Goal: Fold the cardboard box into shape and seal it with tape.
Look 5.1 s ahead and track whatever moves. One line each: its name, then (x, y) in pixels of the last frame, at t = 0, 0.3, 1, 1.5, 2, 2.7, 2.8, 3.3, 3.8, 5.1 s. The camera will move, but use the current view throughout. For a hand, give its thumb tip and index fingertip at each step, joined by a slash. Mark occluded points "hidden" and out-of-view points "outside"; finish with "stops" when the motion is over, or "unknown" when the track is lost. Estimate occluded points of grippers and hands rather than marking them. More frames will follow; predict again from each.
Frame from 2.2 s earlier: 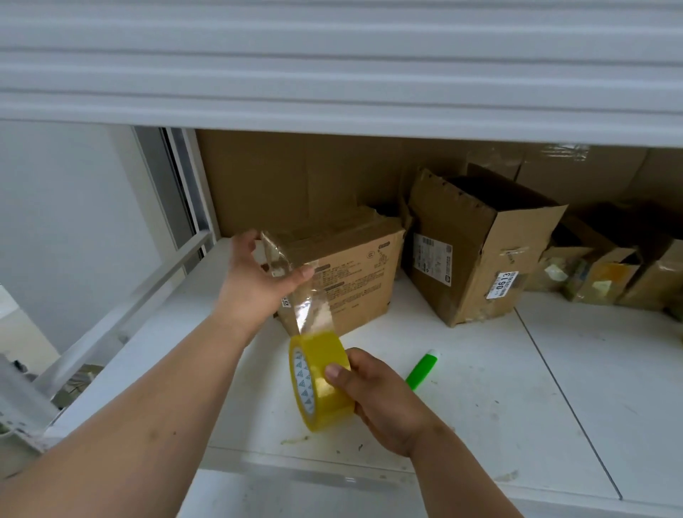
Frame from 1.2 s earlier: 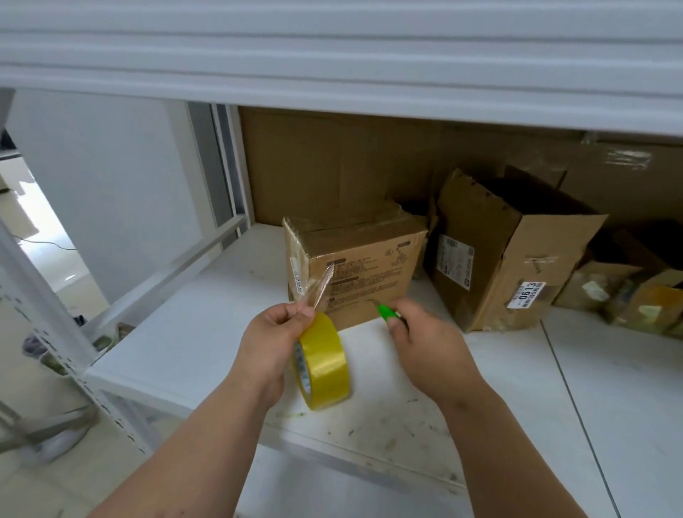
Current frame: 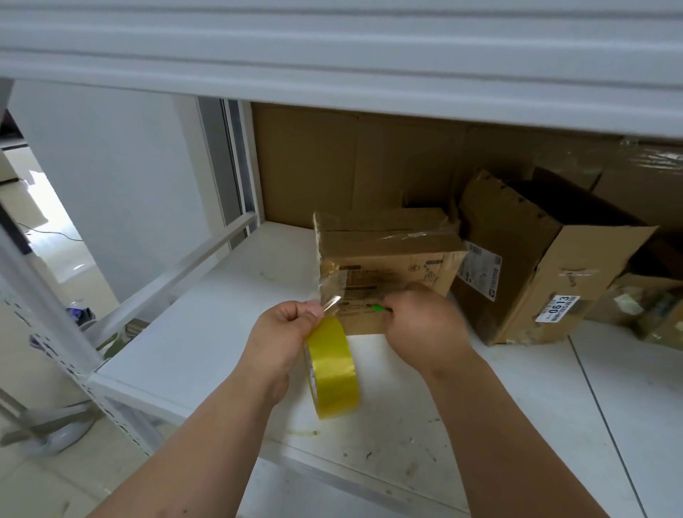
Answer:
printed cardboard box with snail picture: (384, 267) (384, 267) (387, 267) (383, 264) (335, 276) (302, 258) (312, 265) (311, 251) stops
yellow tape roll: (331, 366) (333, 366) (331, 363) (334, 365) (403, 347) (329, 373) (338, 369) (334, 370) (338, 355) (429, 295)
green utility knife: (381, 309) (396, 351) (412, 365) stops
left hand: (318, 305)/(322, 319) (328, 304)/(333, 317) (326, 270)/(295, 213) (337, 285)/(338, 234) (284, 267)/(302, 220) (332, 271)/(302, 221) (322, 268)/(313, 229) (352, 310)/(343, 296) (314, 285)/(300, 301) (256, 234)/(256, 239)
right hand: (385, 306)/(377, 304) (398, 352)/(397, 343) (334, 304)/(328, 316) (358, 308)/(350, 314) (418, 286)/(414, 291) (338, 307)/(329, 313) (340, 302)/(334, 309) (334, 291)/(331, 300) (336, 305)/(372, 272) (436, 254)/(433, 252)

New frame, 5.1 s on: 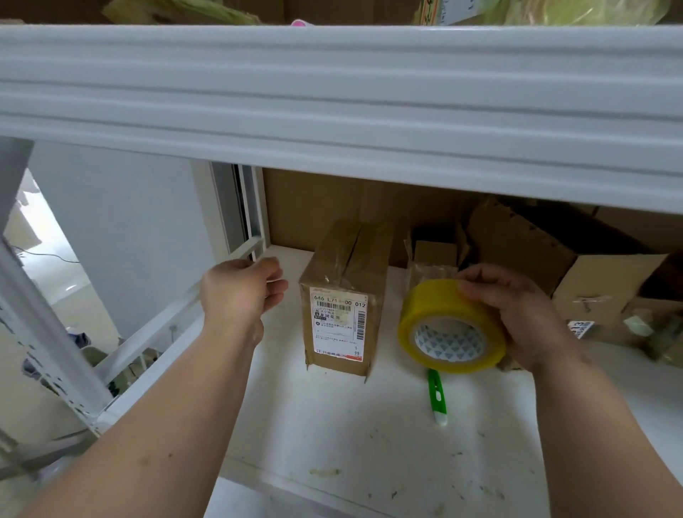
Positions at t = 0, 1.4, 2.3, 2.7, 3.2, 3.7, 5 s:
printed cardboard box with snail picture: (345, 296) (348, 292) (341, 287) (342, 289) (348, 285) (359, 287) (392, 303)
yellow tape roll: (451, 327) (415, 350) (405, 351) (404, 353) (393, 358) (365, 357) (347, 384)
green utility knife: (437, 394) (437, 394) (437, 394) (437, 394) (437, 394) hidden (427, 384)
left hand: (274, 266)/(274, 272) (344, 271)/(317, 275) (311, 287)/(294, 259) (344, 294)/(291, 256) (358, 296)/(300, 252) (351, 293)/(315, 241) (334, 335)/(335, 338)
right hand: (455, 285)/(454, 284) (358, 269)/(407, 290) (356, 290)/(397, 310) (363, 301)/(387, 297) (359, 299)/(381, 305) (370, 352)/(366, 334) (434, 397)/(444, 390)

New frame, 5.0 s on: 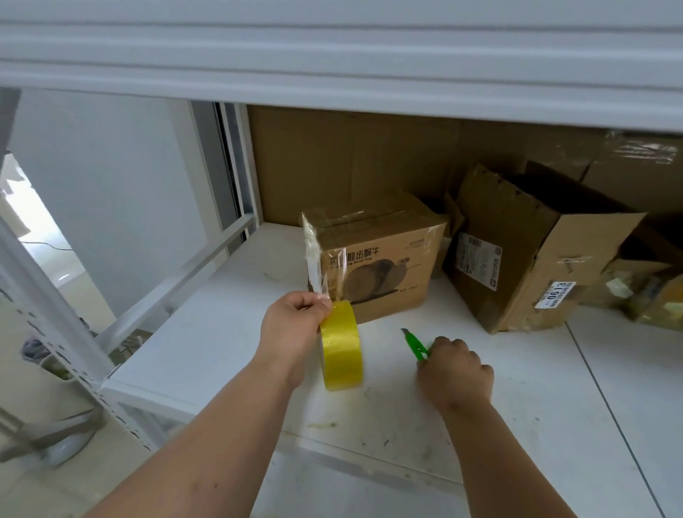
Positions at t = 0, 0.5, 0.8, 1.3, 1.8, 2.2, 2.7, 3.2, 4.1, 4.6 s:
printed cardboard box with snail picture: (374, 260) (374, 260) (374, 260) (374, 260) (374, 260) (374, 260) (374, 260) (374, 260) (368, 258) (354, 250)
yellow tape roll: (340, 345) (341, 346) (342, 345) (331, 343) (337, 347) (336, 349) (343, 353) (324, 387) (331, 379) (331, 379)
green utility knife: (417, 346) (360, 291) (347, 286) (380, 288) hidden hidden hidden (401, 354) stops
left hand: (327, 300)/(328, 303) (331, 294)/(332, 303) (327, 297)/(331, 303) (311, 291)/(315, 302) (328, 295)/(333, 303) (331, 295)/(334, 307) (323, 299)/(328, 296) (275, 338)/(278, 313) (331, 260)/(319, 232) (299, 252)/(297, 238)
right hand: (424, 357)/(433, 351) (364, 290)/(360, 291) (352, 282)/(357, 288) (389, 282)/(390, 286) (379, 319)/(375, 326) (345, 296)/(344, 302) (348, 297)/(345, 308) (301, 348)/(297, 334) (413, 271)/(438, 244) (406, 259)/(413, 250)

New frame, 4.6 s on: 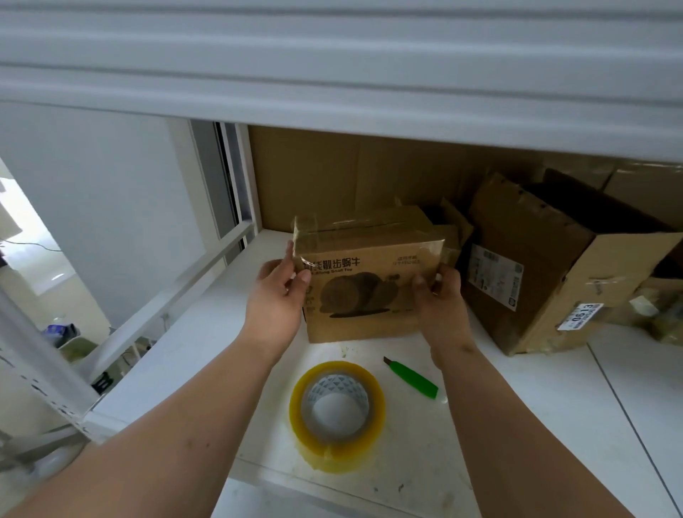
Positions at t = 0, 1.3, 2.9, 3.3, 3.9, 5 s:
printed cardboard box with snail picture: (367, 276) (267, 255) (261, 246) (284, 256) (293, 250) (319, 254)
small open cardboard box: (451, 233) (451, 233) (364, 246) (406, 258) (437, 268) (427, 241)
left hand: (303, 270)/(300, 253) (218, 236)/(231, 236) (209, 249)/(216, 266) (228, 252)/(230, 266) (238, 271)/(233, 267) (265, 246)/(270, 261)
right hand: (418, 277)/(426, 266) (353, 265)/(355, 246) (390, 253)/(388, 248) (437, 260)/(433, 250) (472, 278)/(470, 266) (390, 271)/(404, 251)

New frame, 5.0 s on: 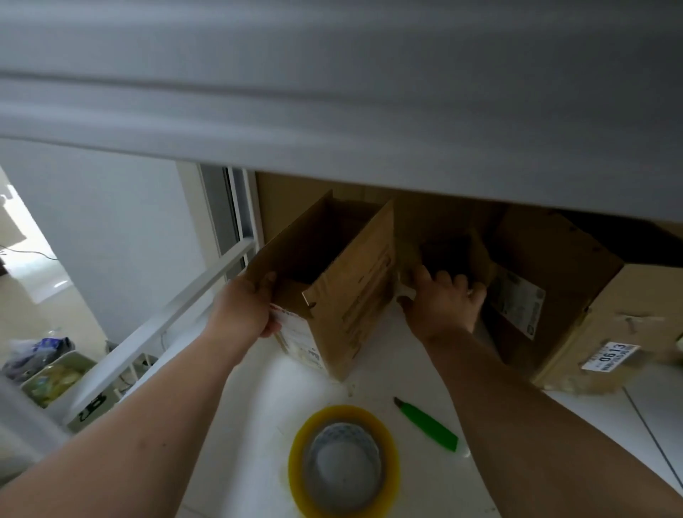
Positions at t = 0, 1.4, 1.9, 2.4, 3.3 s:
printed cardboard box with snail picture: (326, 286) (297, 280) (356, 290) (345, 273) (333, 280)
small open cardboard box: (443, 267) (458, 269) (451, 277) (445, 276) (439, 293)
left hand: (265, 271)/(270, 288) (225, 294)/(228, 290) (350, 295)/(306, 257) (358, 312)/(308, 252) (325, 328)/(291, 260)
right hand: (401, 298)/(416, 276) (432, 301)/(425, 267) (453, 311)/(440, 279) (439, 316)/(427, 278) (461, 307)/(448, 298)

